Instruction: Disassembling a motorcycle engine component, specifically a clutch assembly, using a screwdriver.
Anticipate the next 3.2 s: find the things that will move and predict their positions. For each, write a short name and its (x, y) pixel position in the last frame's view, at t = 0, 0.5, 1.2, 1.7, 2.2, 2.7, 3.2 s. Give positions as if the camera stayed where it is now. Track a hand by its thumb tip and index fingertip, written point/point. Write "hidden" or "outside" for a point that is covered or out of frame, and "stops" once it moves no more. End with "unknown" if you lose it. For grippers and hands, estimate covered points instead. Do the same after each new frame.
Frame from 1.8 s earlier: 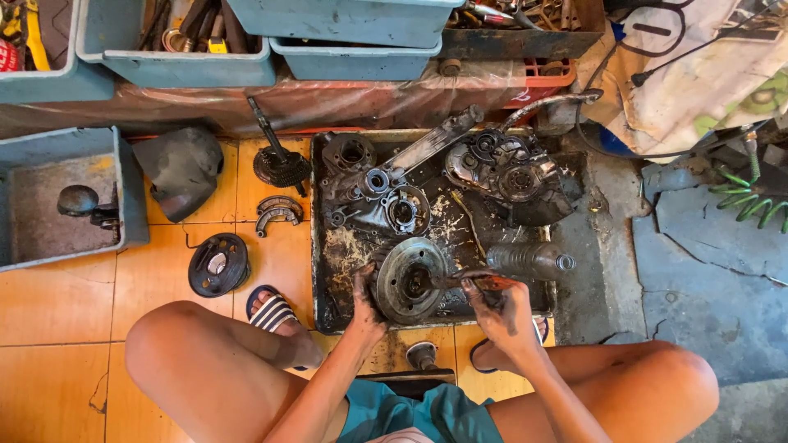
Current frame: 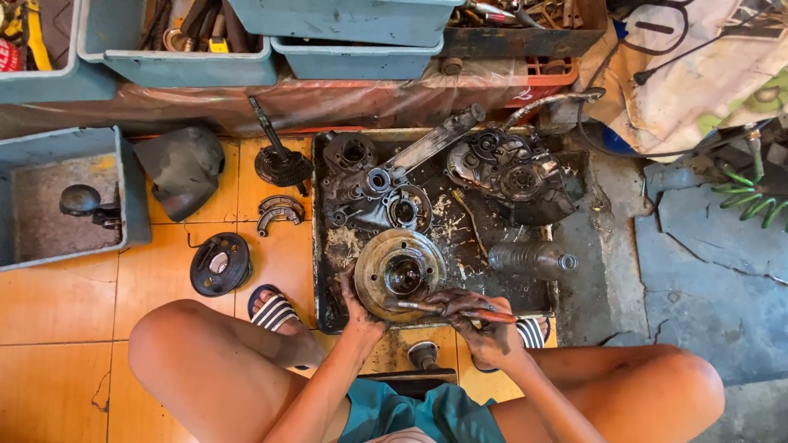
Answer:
round metal clutch drum: (399, 276) (408, 278) (409, 281) (413, 285) (416, 288) (414, 287) (409, 285)
red-handled cleaning brush: (453, 310) (460, 292) (445, 300) (465, 283) (449, 298) (440, 318) (473, 288)
left hand: (353, 260)/(385, 252) (352, 268)/(390, 260) (352, 271)/(397, 263) (360, 267)/(399, 262) (377, 283)/(413, 279) (355, 282)/(405, 264) (352, 276)/(399, 265)
right hand: (481, 300)/(444, 291) (455, 301)/(445, 294) (450, 307)/(442, 308) (458, 290)/(451, 293) (448, 300)/(442, 308) (447, 321)/(440, 325) (466, 294)/(461, 294)

